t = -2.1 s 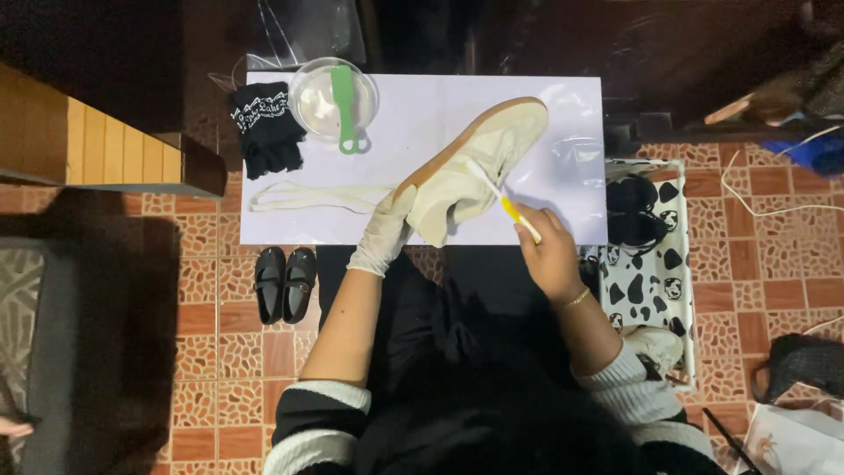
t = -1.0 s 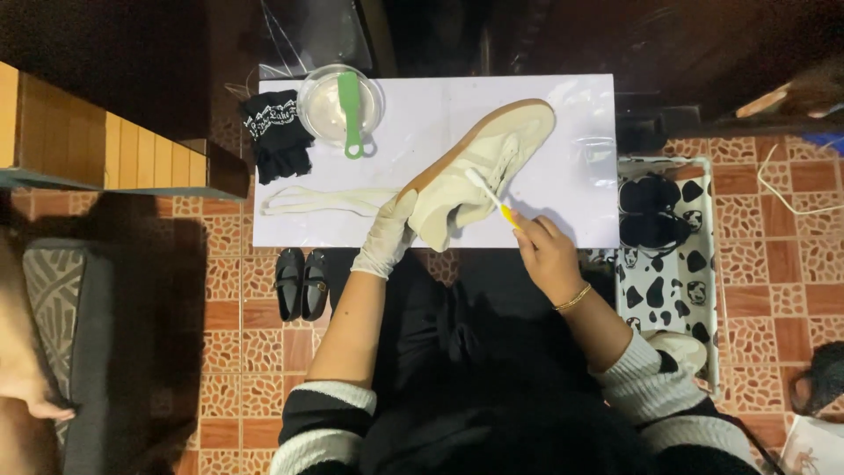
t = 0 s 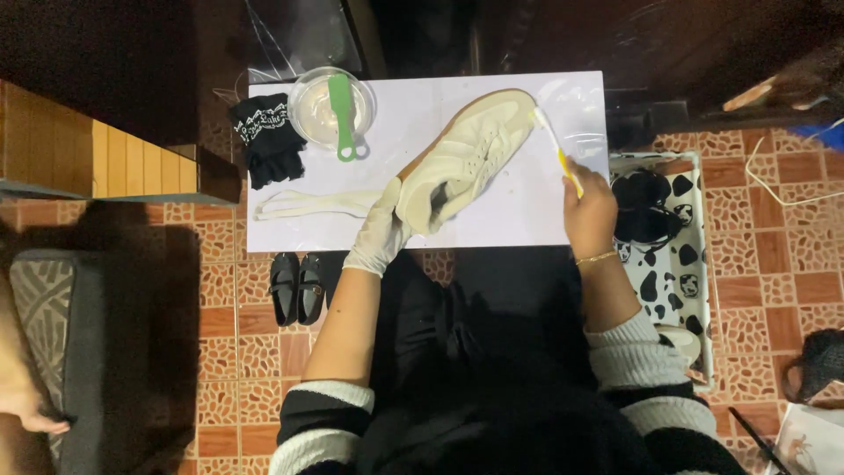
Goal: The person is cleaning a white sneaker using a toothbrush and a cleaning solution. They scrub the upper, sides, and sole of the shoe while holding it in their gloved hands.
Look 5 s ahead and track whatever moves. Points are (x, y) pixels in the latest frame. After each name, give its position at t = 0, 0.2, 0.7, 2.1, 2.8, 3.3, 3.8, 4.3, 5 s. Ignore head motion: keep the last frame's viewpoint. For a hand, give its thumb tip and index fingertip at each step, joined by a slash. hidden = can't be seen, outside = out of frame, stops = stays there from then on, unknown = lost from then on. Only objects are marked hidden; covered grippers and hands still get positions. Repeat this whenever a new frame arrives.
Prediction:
yellow and white toothbrush: (561, 156) (524, 179) (536, 187) (474, 221) (493, 230) (500, 232) (510, 214) (485, 226) (502, 194)
left hand: (404, 175)/(423, 168) (402, 180)/(417, 172) (402, 179)/(419, 170) (428, 187)/(428, 176) (421, 182)/(423, 168) (480, 224)/(431, 180) (442, 210)/(413, 178) (416, 203)/(393, 176) (402, 208)/(380, 193)
right hand: (558, 184)/(560, 168) (536, 199)/(535, 184) (533, 212)/(533, 196) (500, 237)/(499, 226) (511, 251)/(499, 228) (513, 255)/(506, 232) (522, 239)/(516, 216) (502, 245)/(495, 225) (524, 216)/(518, 193)

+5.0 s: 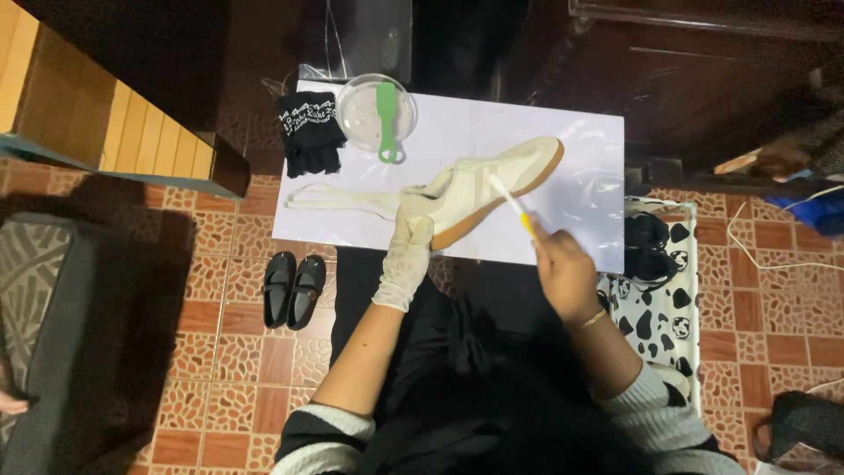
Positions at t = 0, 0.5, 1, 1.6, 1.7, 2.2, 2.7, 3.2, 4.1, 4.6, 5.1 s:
white sneaker with gum sole: (483, 187) (497, 198) (496, 200) (497, 203) (497, 200) (495, 200) (497, 200) (499, 198) (495, 197) stops
yellow and white toothbrush: (522, 216) (513, 247) (528, 241) (546, 228) (551, 223) (563, 219) (550, 195) (565, 162) (526, 232) (512, 226) (502, 234)
left hand: (429, 216)/(405, 201) (483, 252)/(463, 210) (477, 256)/(456, 206) (475, 257)/(452, 202) (473, 259)/(452, 204) (473, 255)/(448, 200) (469, 259)/(443, 202) (466, 259)/(444, 205) (483, 264)/(474, 217) (477, 258)/(470, 220) (477, 262)/(465, 222)
right hand: (541, 239)/(537, 217) (530, 265)/(527, 244) (536, 259)/(534, 236) (558, 249)/(559, 226) (565, 244)/(565, 223) (568, 241)/(567, 222) (563, 211)/(560, 193) (572, 180)/(575, 181) (526, 258)/(526, 228) (531, 248)/(521, 220) (524, 254)/(516, 227)

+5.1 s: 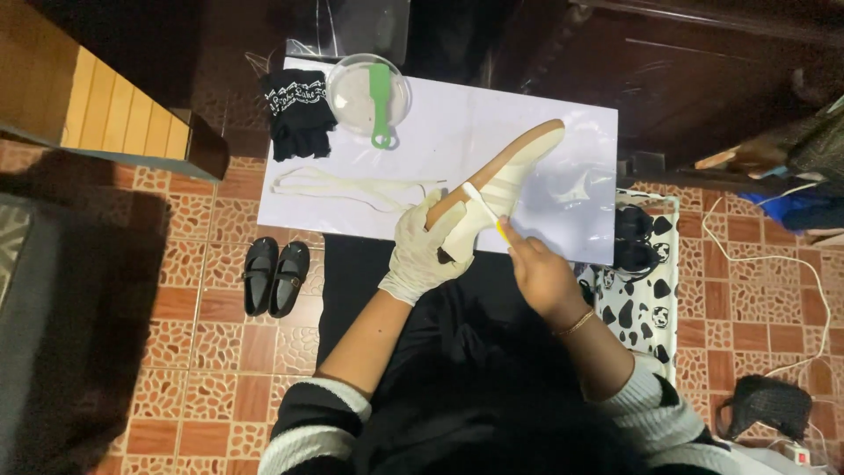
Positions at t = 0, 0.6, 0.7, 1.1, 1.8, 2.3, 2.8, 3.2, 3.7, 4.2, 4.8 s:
yellow and white toothbrush: (497, 223) (563, 169) (562, 167) (544, 188) (533, 186) (551, 176) (561, 165) (555, 174) (516, 194) (566, 171) (565, 163)
left hand: (473, 251)/(462, 210) (463, 242)/(461, 208) stops
right hand: (519, 244)/(512, 216) (559, 205)/(562, 174) (560, 206)/(563, 173) (554, 215)/(557, 181) (543, 213)/(546, 181) (552, 202)/(558, 170) (557, 199)/(564, 167) (553, 205)/(558, 170) (527, 218)/(529, 186) (562, 203)/(565, 170) (561, 192)/(570, 163)

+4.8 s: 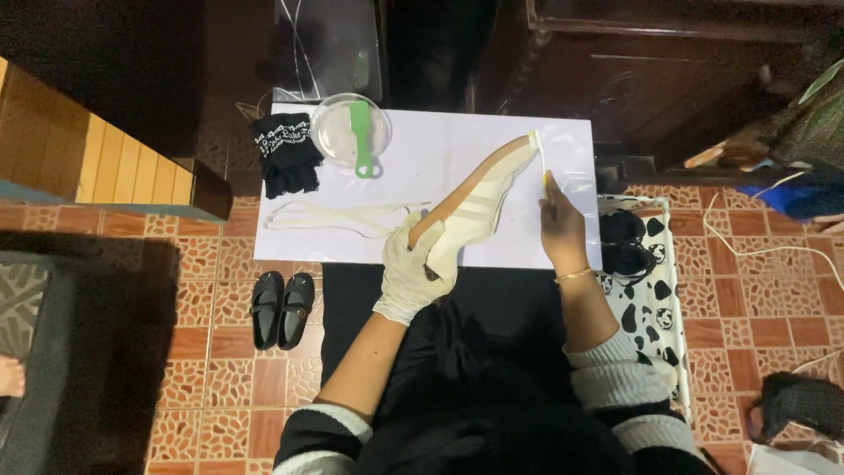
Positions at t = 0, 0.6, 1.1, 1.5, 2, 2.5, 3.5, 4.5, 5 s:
white sneaker with gum sole: (472, 202) (463, 203) (453, 215) (448, 215) (451, 215) (444, 208) (437, 192) (469, 224) (469, 222)
yellow and white toothbrush: (546, 175) (510, 229) (548, 217) (522, 222) (522, 205) (536, 214) (511, 215) (524, 239) (498, 256)
left hand: (450, 259)/(443, 227) (450, 260)/(438, 224) (406, 243)/(392, 215) (396, 236)/(389, 214) (398, 233)/(394, 211) (387, 205)/(385, 207) (389, 201)/(393, 207) (448, 293)/(415, 230) (447, 296)/(415, 231)
right hand: (545, 203)/(552, 175) (517, 244)/(514, 224) (552, 241)/(552, 215) (533, 239)/(527, 215) (529, 227)/(521, 202) (540, 236)/(535, 211) (517, 232)/(512, 205) (528, 261)/(521, 236) (511, 278)/(502, 252)

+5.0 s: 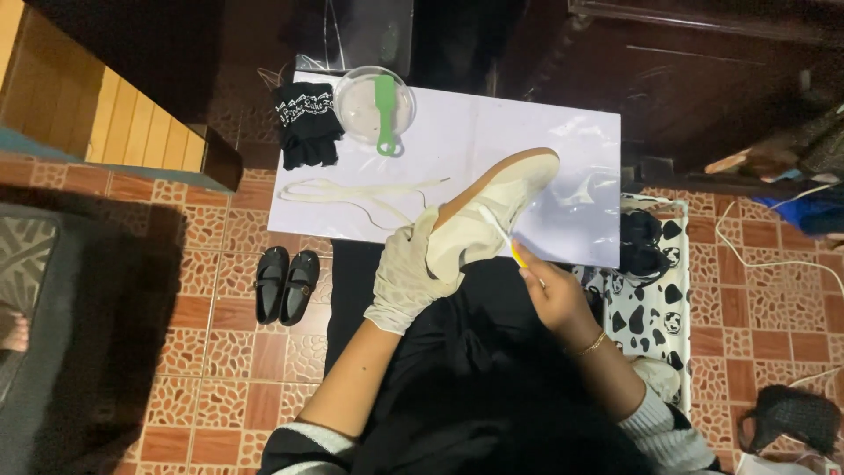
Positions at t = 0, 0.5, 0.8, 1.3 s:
yellow and white toothbrush: (513, 247) (526, 221) (530, 215) (521, 239)
left hand: (458, 283)/(430, 215) (460, 283)/(432, 217) (457, 278)/(426, 213) (432, 225)/(422, 201)
right hand: (525, 270)/(517, 243) (526, 248)/(523, 231) (530, 240)/(524, 221) (524, 261)/(521, 236)

